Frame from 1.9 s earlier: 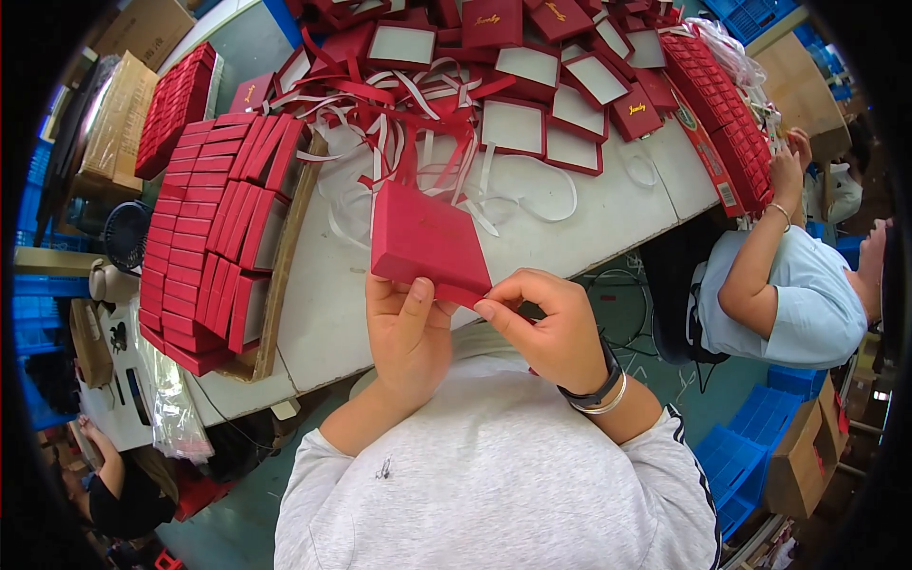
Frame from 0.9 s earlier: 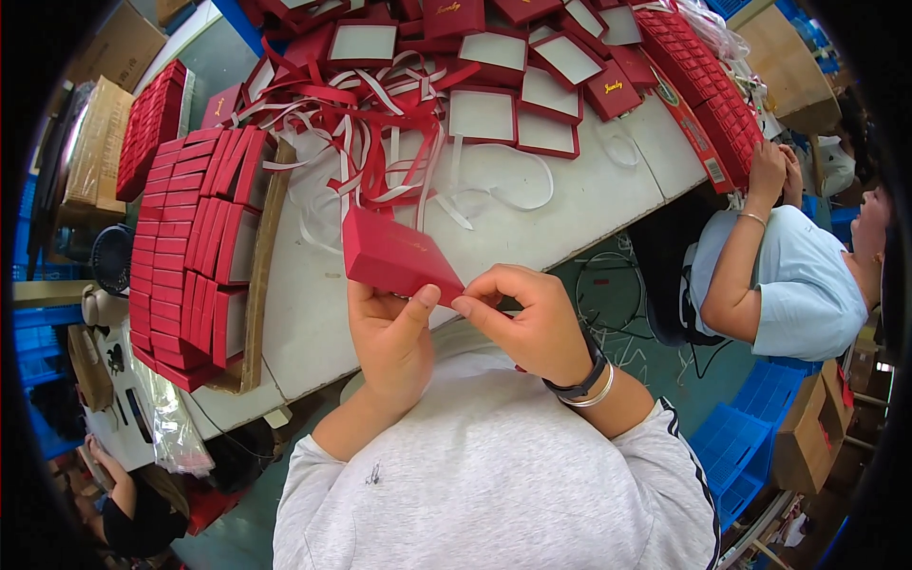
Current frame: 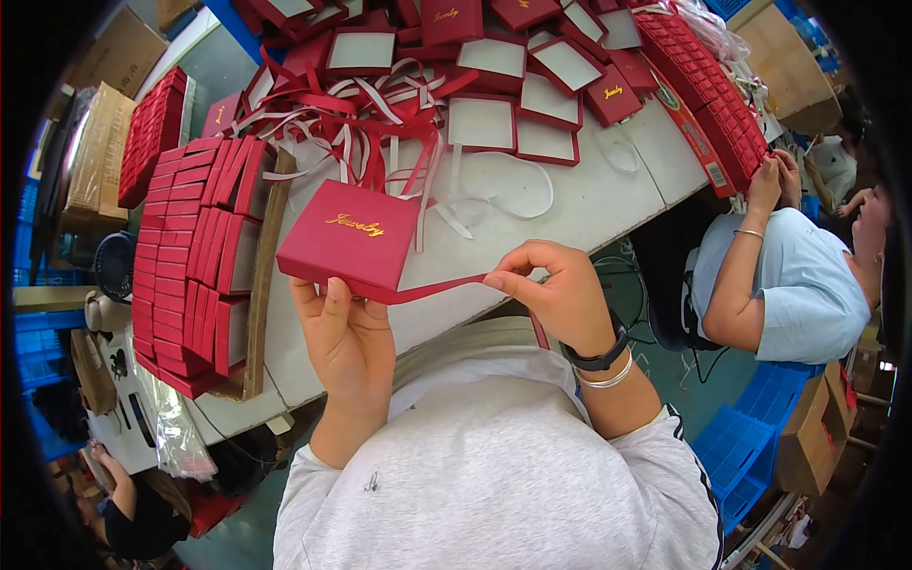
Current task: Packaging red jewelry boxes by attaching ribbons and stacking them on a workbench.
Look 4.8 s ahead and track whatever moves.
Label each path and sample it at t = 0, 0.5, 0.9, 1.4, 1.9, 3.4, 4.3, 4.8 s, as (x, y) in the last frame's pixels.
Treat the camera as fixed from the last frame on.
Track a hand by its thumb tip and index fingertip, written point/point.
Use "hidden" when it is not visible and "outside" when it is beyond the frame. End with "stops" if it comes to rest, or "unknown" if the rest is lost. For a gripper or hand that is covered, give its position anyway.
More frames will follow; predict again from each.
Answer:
red jewelry box lid with gold lettering: (349, 238) (403, 258) (424, 266) (385, 280) (315, 285) (368, 271) (379, 275) (399, 282)
red ribbon strip: (445, 286) (454, 289) (495, 288) (476, 310) (417, 309) (443, 282) (432, 287) (473, 282)
left hand: (329, 286)/(305, 247) (332, 283)/(350, 245) (342, 278)/(369, 260) (405, 309)/(402, 276) (329, 305)/(323, 272) (339, 300)/(357, 272) (331, 304)/(351, 270) (312, 280)/(346, 253)
right hand: (491, 282)/(496, 276) (487, 273)/(504, 266) (494, 286)/(512, 279) (449, 313)/(456, 299) (458, 314)/(462, 308) (468, 262)/(479, 255) (450, 266)/(462, 263) (473, 267)/(474, 270)

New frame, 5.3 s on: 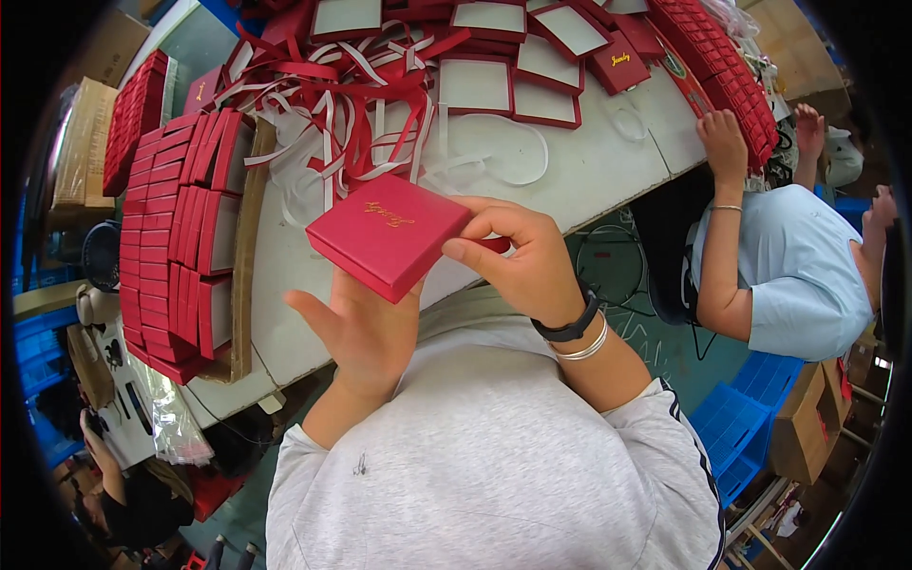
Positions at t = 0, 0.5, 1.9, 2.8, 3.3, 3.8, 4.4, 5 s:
red jewelry box lid with gold lettering: (388, 234) (333, 230) (391, 256) (353, 215) (380, 225) (393, 227) (392, 264) (406, 269)
red ribbon strip: (484, 245) (412, 267) (339, 281) (423, 268) (456, 213) (475, 207) hidden hidden
left hand: (315, 263)/(365, 216) (329, 261)/(346, 230) (323, 302)/(358, 258) (287, 254)/(310, 219) (304, 255)/(332, 230) (314, 252)/(341, 234) (326, 248)/(384, 218) (353, 255)/(402, 222)
right hand: (451, 254)/(459, 248) (465, 279)/(479, 272) (481, 219)/(495, 217) (503, 281)/(526, 268) (500, 201)/(514, 200) (490, 203)/(499, 205) (456, 262)/(470, 254) (448, 310)/(473, 202)

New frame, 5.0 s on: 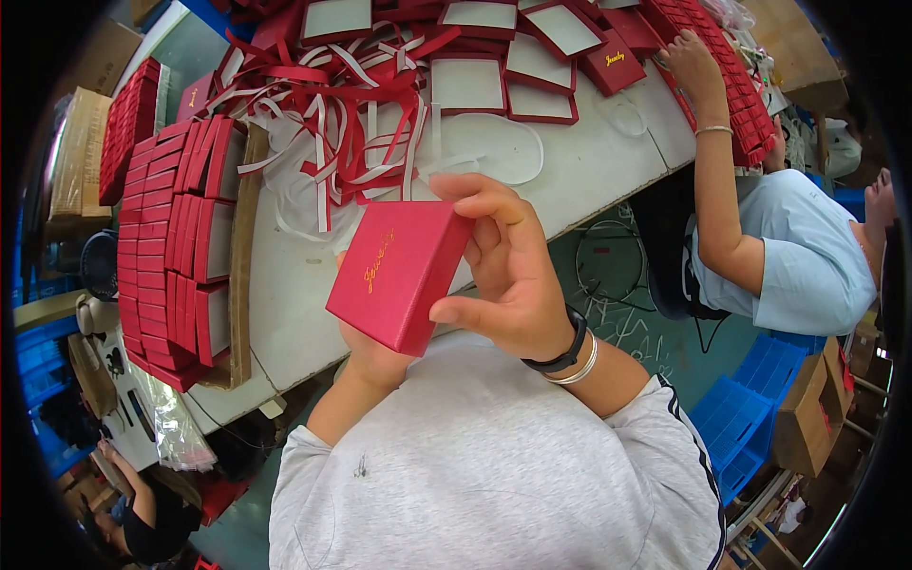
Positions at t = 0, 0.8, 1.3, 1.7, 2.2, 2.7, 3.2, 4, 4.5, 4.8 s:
red jewelry box lid with gold lettering: (399, 274) (433, 256) (438, 257) (375, 316) (298, 409) (177, 390) (178, 390) (178, 386) stops
left hand: (347, 260)/(395, 226) (366, 302)/(416, 262) (423, 360)/(428, 265) (299, 361)/(321, 308) (267, 431)/(272, 395) (240, 465)/(193, 425) (215, 383)/(176, 375) (227, 375)/(172, 364) (229, 362)/(203, 359) (223, 373)/(202, 367)
right hand: (440, 315)/(463, 206) (494, 210)/(442, 216) (502, 207)/(447, 213) (470, 267)/(405, 276) (315, 388)/(344, 392) (186, 405)/(190, 399) (183, 405)/(187, 393) (176, 394)/(182, 387) stops

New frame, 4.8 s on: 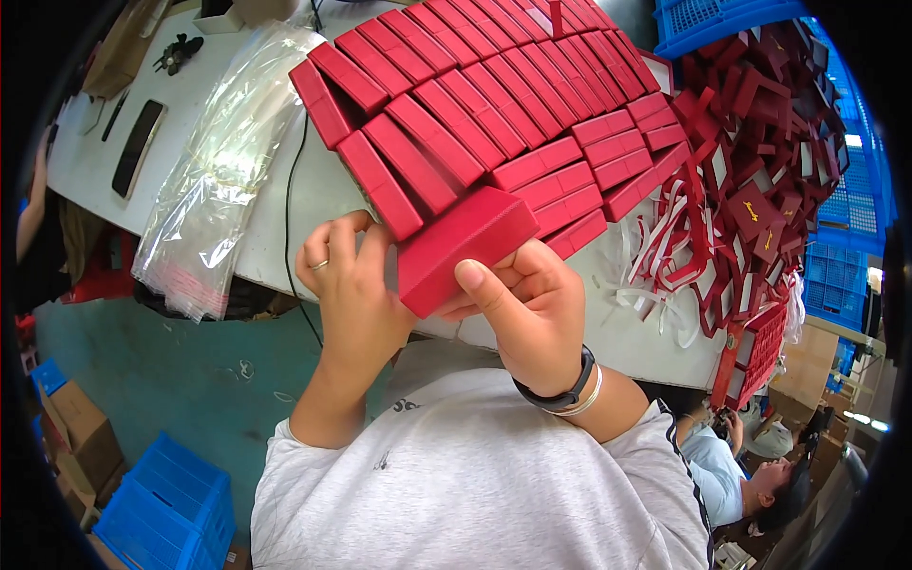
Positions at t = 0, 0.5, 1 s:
red jewelry box lid with gold lettering: (465, 249) (471, 228) (464, 236)
left hand: (419, 260)/(395, 222) (386, 267)/(386, 242) (381, 262)/(384, 245)
right hand: (469, 265)/(457, 252) (473, 232)/(454, 226) (455, 244)/(448, 246)

